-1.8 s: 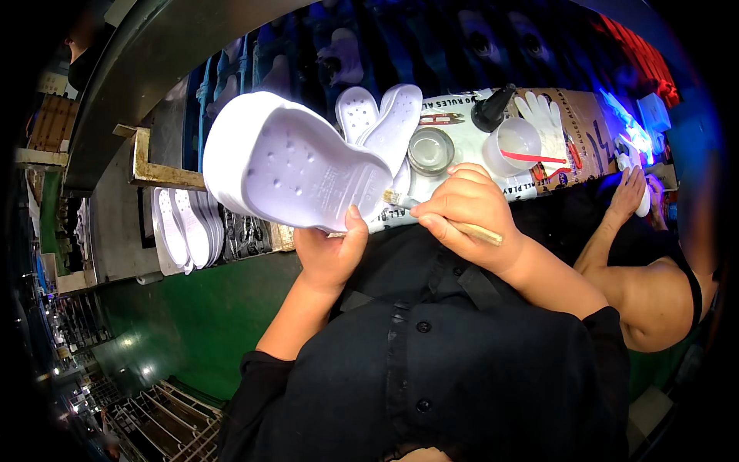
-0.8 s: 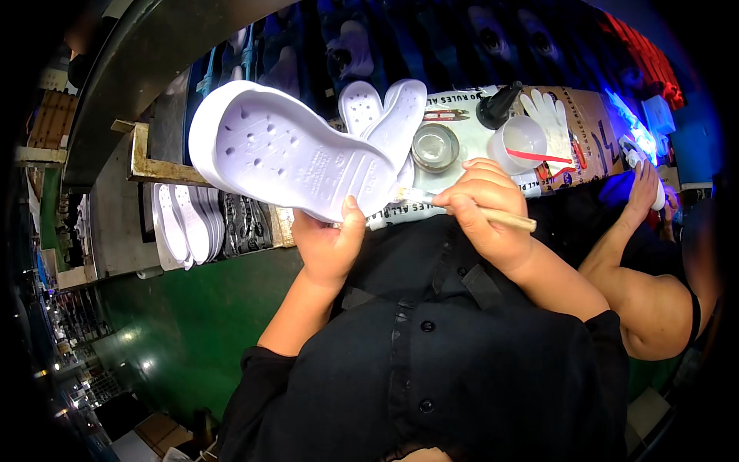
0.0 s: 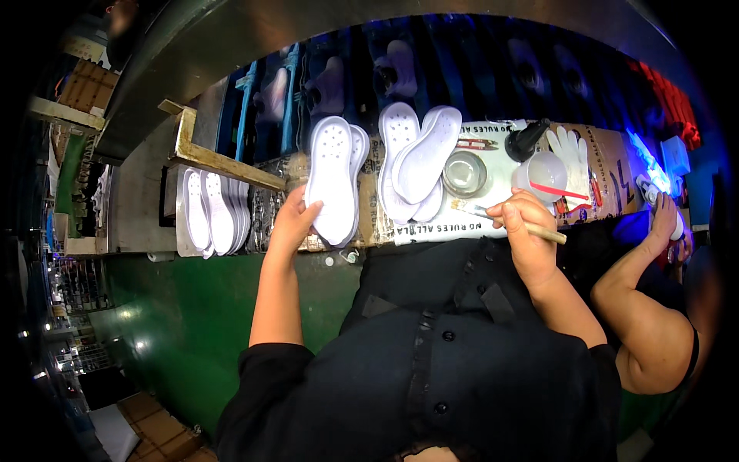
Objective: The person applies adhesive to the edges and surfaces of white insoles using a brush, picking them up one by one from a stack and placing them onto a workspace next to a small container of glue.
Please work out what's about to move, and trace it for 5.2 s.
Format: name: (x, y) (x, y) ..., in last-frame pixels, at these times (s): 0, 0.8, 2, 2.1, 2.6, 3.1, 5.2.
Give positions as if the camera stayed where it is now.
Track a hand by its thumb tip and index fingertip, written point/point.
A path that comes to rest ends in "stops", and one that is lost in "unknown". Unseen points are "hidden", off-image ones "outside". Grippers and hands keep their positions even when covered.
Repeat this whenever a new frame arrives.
wooden-handled brush: (509, 222) (506, 221) (519, 215) (521, 214) (489, 180) (491, 193) (491, 193)
red toothbrush: (560, 192) (560, 192) (560, 192) (560, 192) (560, 192) (560, 192) (580, 197)
white shoe sole: (426, 155) (426, 155) (426, 155) (426, 155) (426, 155) (426, 155) (410, 214)
left hand: (321, 204)/(318, 189) outside outside outside (398, 259)/(410, 225) (260, 423)/outside (344, 193)/(394, 202)
right hand: (504, 206)/(494, 216) (499, 207)/(489, 215) (506, 202)/(493, 210) (508, 199)/(494, 206) (473, 175)/(472, 174) (490, 226)/(500, 195) (584, 195)/(575, 193)

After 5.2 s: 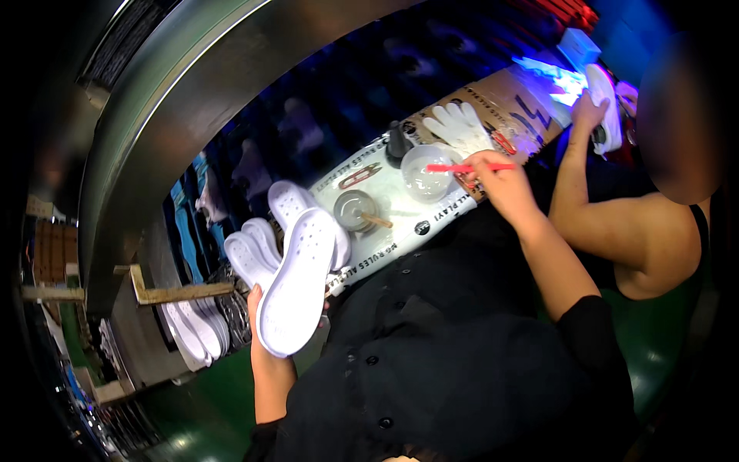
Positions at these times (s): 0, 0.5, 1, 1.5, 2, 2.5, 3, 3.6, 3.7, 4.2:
red toothbrush: (469, 167) (338, 296) (364, 231) (383, 249) (413, 194) (547, 202) (515, 189) (470, 166) (459, 170) (462, 169)
white shoe sole: (247, 261) (247, 261) (247, 261) (247, 261) (247, 261) (247, 261) (247, 261) (262, 277) (262, 276) (310, 316)
white shoe sole: (297, 282) (326, 263) (332, 283) (309, 281) (266, 259) outside hidden hidden hidden hidden
left hand: (254, 284)/(304, 267) (292, 246)/(338, 241) (298, 260)/(348, 261) (273, 283)/(318, 250) (227, 263)/(273, 233) unknown
right hand: (475, 161)/(466, 165) (363, 300)/(342, 298) (373, 239)/(359, 239) (397, 252)/(391, 246) (427, 198)/(412, 189) (547, 199)/(535, 195) (521, 187)/(509, 187) (474, 165)/(464, 165) (461, 165)/(452, 167) (464, 164)/(460, 168)

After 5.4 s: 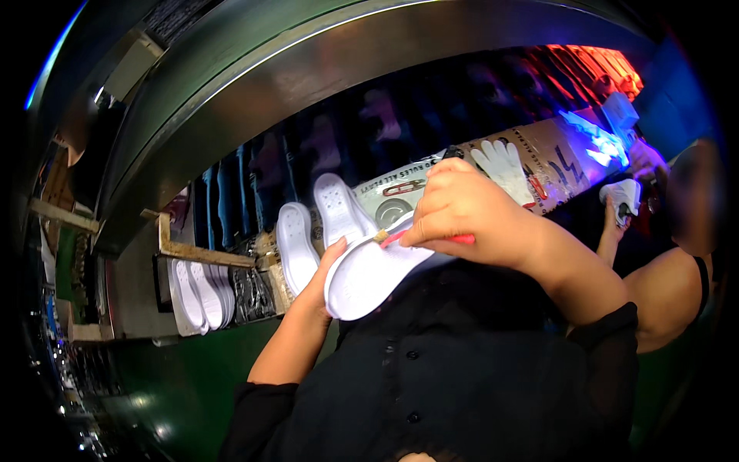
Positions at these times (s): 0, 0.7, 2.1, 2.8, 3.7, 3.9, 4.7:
red toothbrush: (427, 237) (430, 258) (528, 234) (510, 214) (512, 205) (488, 211) (421, 242)
white shoe sole: (379, 268) (356, 240) hidden hidden hidden hidden hidden
white shoe sole: (341, 213) (341, 213) (341, 213) (339, 226) (342, 304) (333, 283) (357, 290)
left hand: (336, 235)/(380, 245) (314, 242)/(353, 226) (369, 154)/(369, 145) (334, 252)/(317, 241) (312, 311)/(334, 307) (296, 265)/(350, 276) (329, 255)/(379, 272)
right hand: (424, 250)/(414, 244) (437, 266)/(433, 257) (531, 235)/(523, 229) (513, 211)/(504, 209) (515, 201)/(506, 198) (496, 214)/(486, 206) (421, 253)/(407, 250)

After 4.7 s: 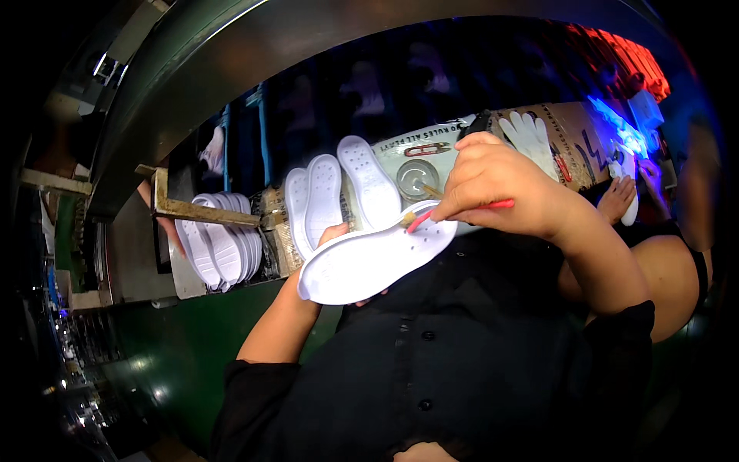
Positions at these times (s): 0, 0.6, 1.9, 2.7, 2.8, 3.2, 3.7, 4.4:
red toothbrush: (458, 210) (453, 236) (577, 222) (535, 183) (524, 177) (523, 182) (529, 182) (450, 217)
white shoe sole: (375, 256) (363, 225) hidden hidden hidden hidden hidden hidden
white shoe sole: (323, 201) (323, 201) hidden (323, 211) (322, 210) (317, 258) (327, 253) (378, 252)
left hand: (344, 216)/(398, 238) (314, 218)/(371, 214) (495, 7)/(495, 12) (308, 225)/(294, 214) (318, 223)/(300, 208) (299, 263)/(304, 249) (283, 236)/(336, 235) (353, 209)/(392, 228)
right hand: (457, 223)/(443, 218) (458, 247)/(453, 238) (583, 223)/(575, 218) (536, 180)/(529, 179) (524, 175)/(518, 174) (525, 176)/(519, 176) (539, 185)/(530, 172) (449, 228)/(434, 224)

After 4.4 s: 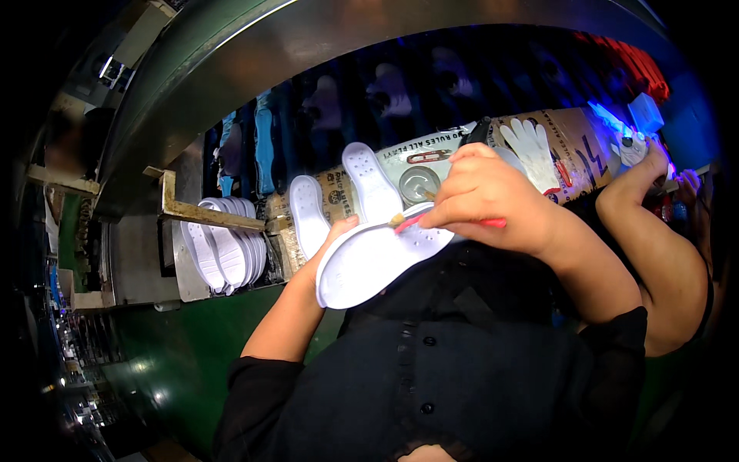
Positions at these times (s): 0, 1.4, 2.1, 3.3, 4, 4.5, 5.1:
red toothbrush: (450, 219) (478, 193) (541, 173) (547, 216) (513, 182) (542, 188) (503, 210)
white shoe sole: (381, 256) (377, 207) (343, 195) hidden hidden hidden hidden
white shoe sole: (372, 185) (372, 185) (372, 185) (372, 185) (371, 191) (335, 235) (354, 252)
left hand: (357, 214)/(395, 233) (330, 207)/(374, 185) (279, 184)/(347, 163) (333, 230)/(317, 212) (356, 212)/(346, 211) (308, 253)/(308, 245) (320, 226)/(371, 233)
right hand: (450, 230)/(435, 225) (479, 204)/(473, 193) (547, 180)/(533, 167) (551, 217)/(542, 211) (516, 181)/(512, 179) (541, 185)/(534, 184) (512, 221)/(505, 209)

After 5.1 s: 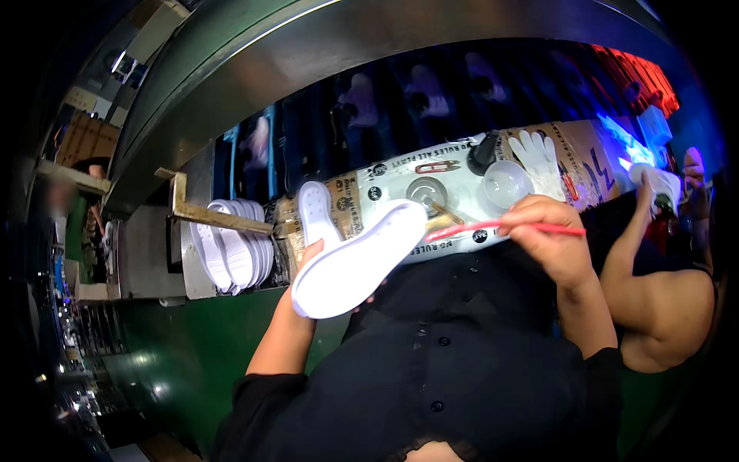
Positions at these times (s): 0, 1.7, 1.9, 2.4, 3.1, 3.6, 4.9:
red toothbrush: (505, 226) (484, 222) (489, 216) (454, 265) (595, 243) (566, 231) (536, 201)
white shoe sole: (358, 261) (374, 254) (370, 250) (376, 212) hidden hidden hidden
white shoe sole: (319, 217) (319, 217) (319, 217) (319, 217) (319, 217) (319, 217) (362, 288)
left hand: (326, 234)/(377, 242) (341, 231)/(386, 229) (332, 232)/(376, 225) (339, 209)/(376, 193) unknown
right hand: (513, 237)/(506, 225) (484, 228)/(474, 220) (492, 226)/(485, 216) (457, 272)/(453, 262) (600, 245)/(594, 236) (572, 232)/(564, 226) (536, 200)/(530, 200)

